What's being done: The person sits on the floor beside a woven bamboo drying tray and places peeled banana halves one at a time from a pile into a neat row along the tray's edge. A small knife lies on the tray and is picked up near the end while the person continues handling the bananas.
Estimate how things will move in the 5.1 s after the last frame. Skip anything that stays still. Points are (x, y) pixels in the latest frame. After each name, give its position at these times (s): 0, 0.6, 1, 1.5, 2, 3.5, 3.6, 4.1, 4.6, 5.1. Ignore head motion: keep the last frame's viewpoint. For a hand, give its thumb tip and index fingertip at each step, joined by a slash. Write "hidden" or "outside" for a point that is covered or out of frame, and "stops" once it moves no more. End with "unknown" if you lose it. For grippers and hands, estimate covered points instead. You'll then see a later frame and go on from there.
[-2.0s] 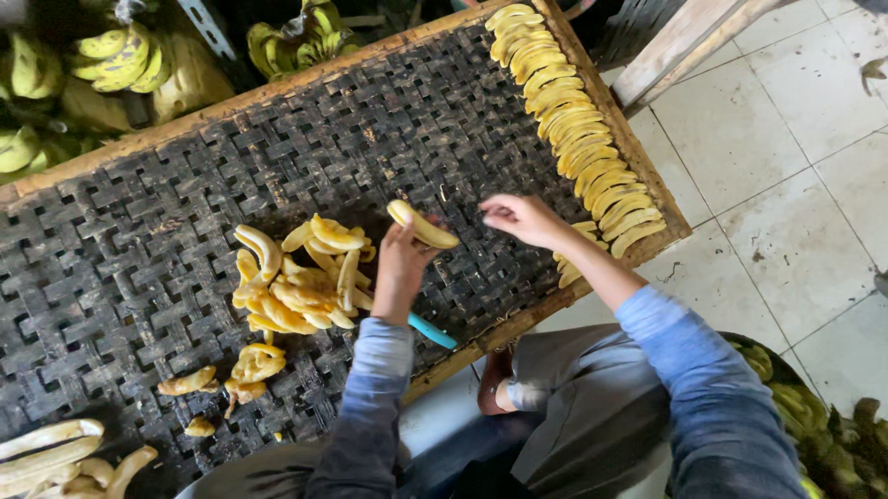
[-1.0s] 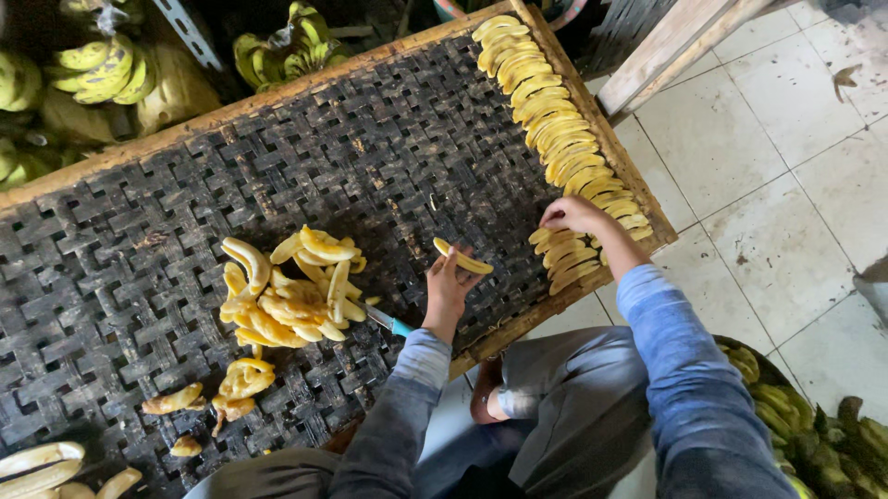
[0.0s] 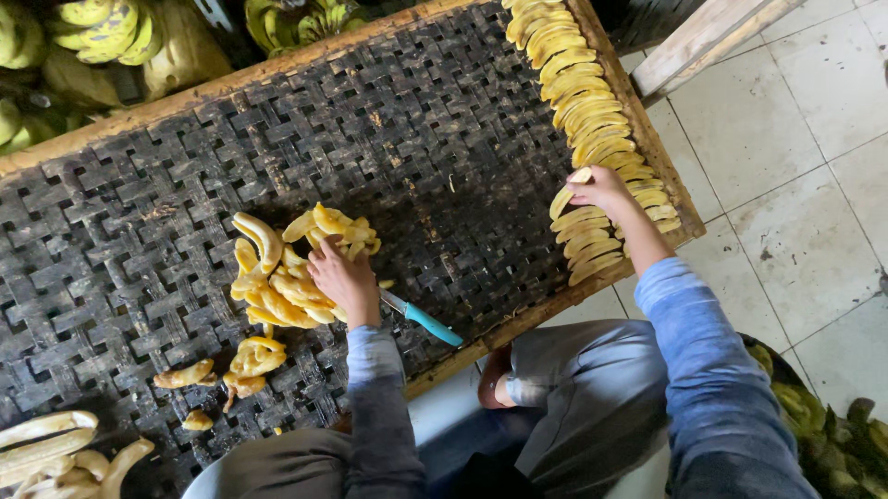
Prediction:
peeled banana slice: hidden hidden (338, 237) (389, 252) (495, 195) (554, 190) stops
peeled banana slice: hidden hidden hidden hidden hidden (485, 209) (518, 194) (556, 186) (557, 178) (557, 178)
peeled banana slice: hidden hidden hidden hidden hidden hidden hidden hidden (352, 233) (397, 199)
left hand: (370, 246)/(339, 232) (352, 254)/(337, 236) (349, 224)/(344, 215) (363, 217)/(382, 208) (392, 250)/(367, 226) (354, 215)/(322, 207) (337, 213)/(295, 205) (352, 235)/(317, 195) (346, 240)/(309, 227) (355, 235)/(333, 210)
right hand: (558, 180)/(557, 176) (563, 183)/(564, 179) (560, 187)/(555, 185) (495, 205)/(494, 197) (483, 193)/(475, 193) (479, 195)/(473, 193) (513, 173)/(506, 172) (553, 167)/(550, 163) (341, 223)/(341, 208) (394, 192)/(391, 189)

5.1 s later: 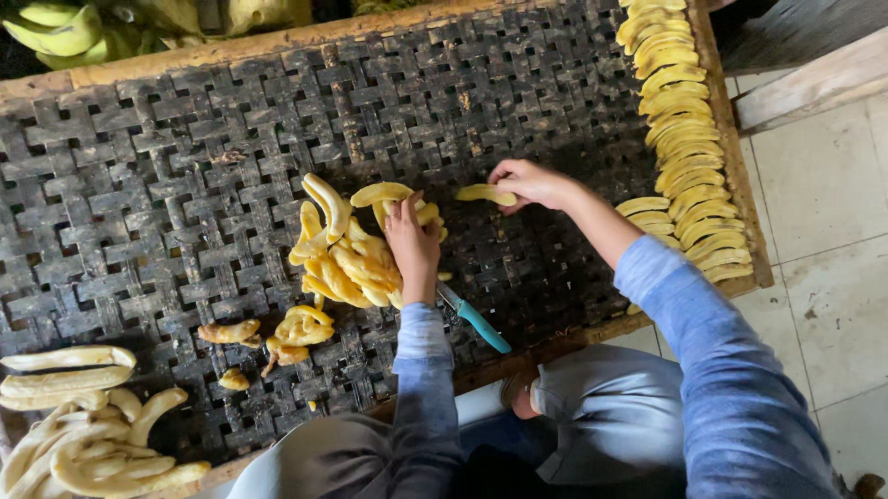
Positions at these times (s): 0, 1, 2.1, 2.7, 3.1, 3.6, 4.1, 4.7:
peeled banana slice: (486, 194) (633, 189) stops
peeled banana slice: hidden (395, 210) (608, 170) (629, 181) (632, 173) stops
peeled banana slice: (380, 193) (380, 193) (366, 190) (406, 193) (428, 169) (538, 160) (625, 161) (628, 154)
peeled banana slice: hidden hidden hidden hidden (413, 209) (423, 192) (420, 190) (504, 187)
left hand: (432, 223)/(416, 193) (426, 230)/(418, 207) (438, 184)/(417, 154) (420, 202)/(405, 180) (433, 174)/(421, 166) (435, 202)/(412, 183) (419, 201)/(402, 190) (495, 178)/(493, 159)
right hand: (485, 187)/(479, 181) (491, 172)/(482, 166) (590, 161)/(582, 166) (615, 169)/(611, 163) (471, 180)/(458, 164) (548, 159)/(539, 149) (636, 151)/(633, 146) (497, 181)/(488, 170)

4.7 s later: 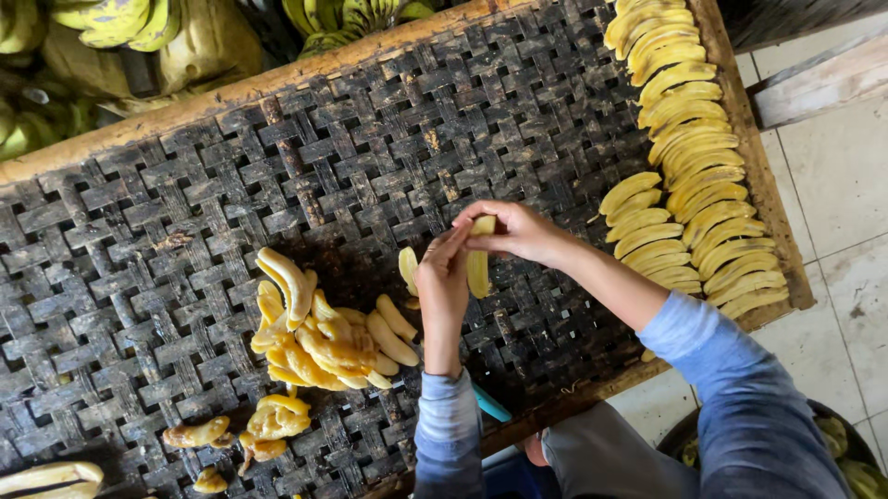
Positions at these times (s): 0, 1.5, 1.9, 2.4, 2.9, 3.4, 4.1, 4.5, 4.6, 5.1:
peeled banana slice: (479, 256) (621, 172) stops
short banana piece: (408, 268) (485, 278) (478, 276) stops
curved banana slice: (290, 281) (280, 261) (290, 262) (458, 228) (511, 222) (609, 150) stops
curved banana slice: (282, 284) (275, 265) (284, 268) (456, 234) (488, 246) (474, 248) (488, 246) (545, 167) (567, 146) (601, 140)
left hand: (468, 243)/(465, 219) (320, 259)/(256, 244) (326, 267)/(268, 249) (464, 238)/(444, 215) (485, 234)/(468, 213) (458, 229)/(442, 211) (464, 235)/(478, 225) (513, 238)/(510, 227) (479, 229)/(478, 219) (259, 296)/(248, 290)
right hand: (473, 244)/(462, 228) (480, 275)/(474, 265) (454, 274)/(443, 248) (483, 248)/(486, 238) (513, 238)/(506, 223) (620, 138)/(618, 131) (525, 223)/(508, 246) (555, 163)/(551, 155) (585, 140)/(581, 129) (617, 128)/(615, 120)

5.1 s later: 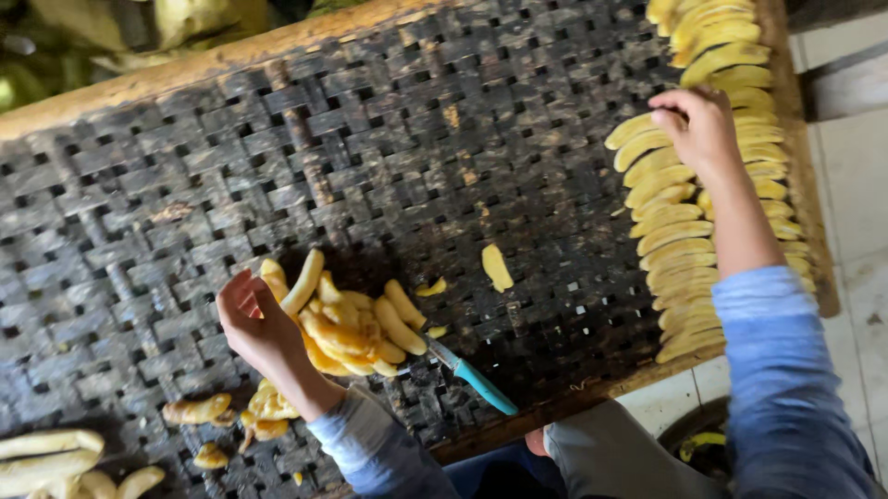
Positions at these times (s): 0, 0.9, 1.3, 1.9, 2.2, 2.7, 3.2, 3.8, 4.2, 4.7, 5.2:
long banana slice: (304, 283) (305, 283) (335, 249) (467, 228) (464, 234) (628, 103) (640, 107) stops
peeled banana slice: hidden hidden (268, 298) (268, 298) (268, 298) (268, 298) (268, 298) (268, 298) (264, 304) (252, 306) (492, 147)
left hand: (261, 279)/(250, 271) (318, 298)/(291, 285) (351, 260)/(337, 250) (414, 246)/(400, 227) (368, 263)/(340, 242) (366, 246)/(345, 228) (337, 253)/(321, 237) (220, 365)/(212, 355) (250, 344)/(242, 336) (262, 335)/(240, 326) (241, 335)/(230, 327)
right hand: (656, 115)/(654, 106) (604, 147)/(601, 144) (512, 208)/(496, 211) (479, 216)/(489, 183) (467, 220)/(472, 208) (658, 93)/(666, 82) (679, 91)/(676, 85) (352, 269)/(345, 264) (255, 280)/(263, 253) (265, 298)/(261, 285) (480, 121)/(469, 116)

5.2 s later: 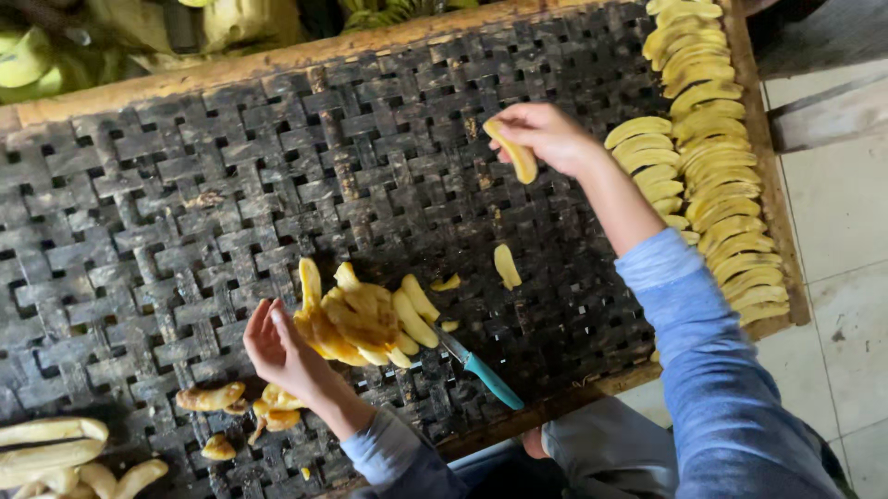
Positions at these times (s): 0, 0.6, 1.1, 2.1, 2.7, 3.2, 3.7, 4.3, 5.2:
peeled banana slice: (515, 150) (633, 113) (642, 115) stops
peeled banana slice: (309, 284) (309, 284) (309, 284) (298, 295) (409, 189) (608, 93) (622, 106) (629, 97) (629, 97)
peeled banana slice: (413, 320) (413, 320) (413, 320) (413, 320) (413, 320) (413, 320) (413, 320) (413, 320) (622, 61)
left hand: (275, 312)/(264, 304) (245, 339)/(225, 341) (266, 284)/(249, 281) (266, 273)/(238, 256) stops
right hand: (503, 127)/(492, 124) (621, 107)/(617, 109) (490, 167)/(483, 162) (288, 297)/(282, 272) (408, 166)/(397, 160) (600, 89)/(593, 93) (614, 87)/(615, 86) (417, 279)/(413, 262) (618, 67)/(632, 49)

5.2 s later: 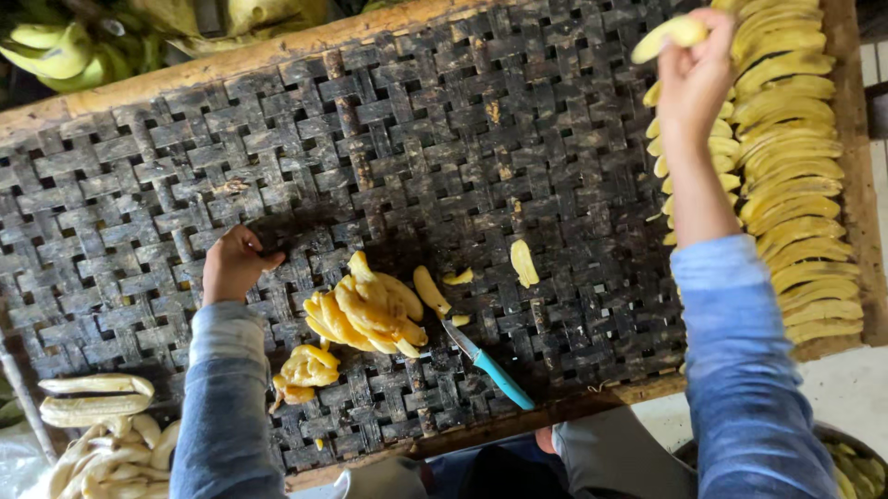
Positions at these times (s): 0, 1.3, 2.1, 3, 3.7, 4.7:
peeled banana slice: (666, 37) (661, 55) stops
peeled banana slice: hidden hidden (396, 282) (663, 27) (674, 26) (674, 26)
peeled banana slice: hidden hidden hidden (404, 327) (404, 327) (437, 243)
right hand: (661, 44)/(679, 23) (408, 295)/(399, 274) (402, 300)/(400, 278) outside (616, 56)/(600, 34) (448, 244)/(434, 231)

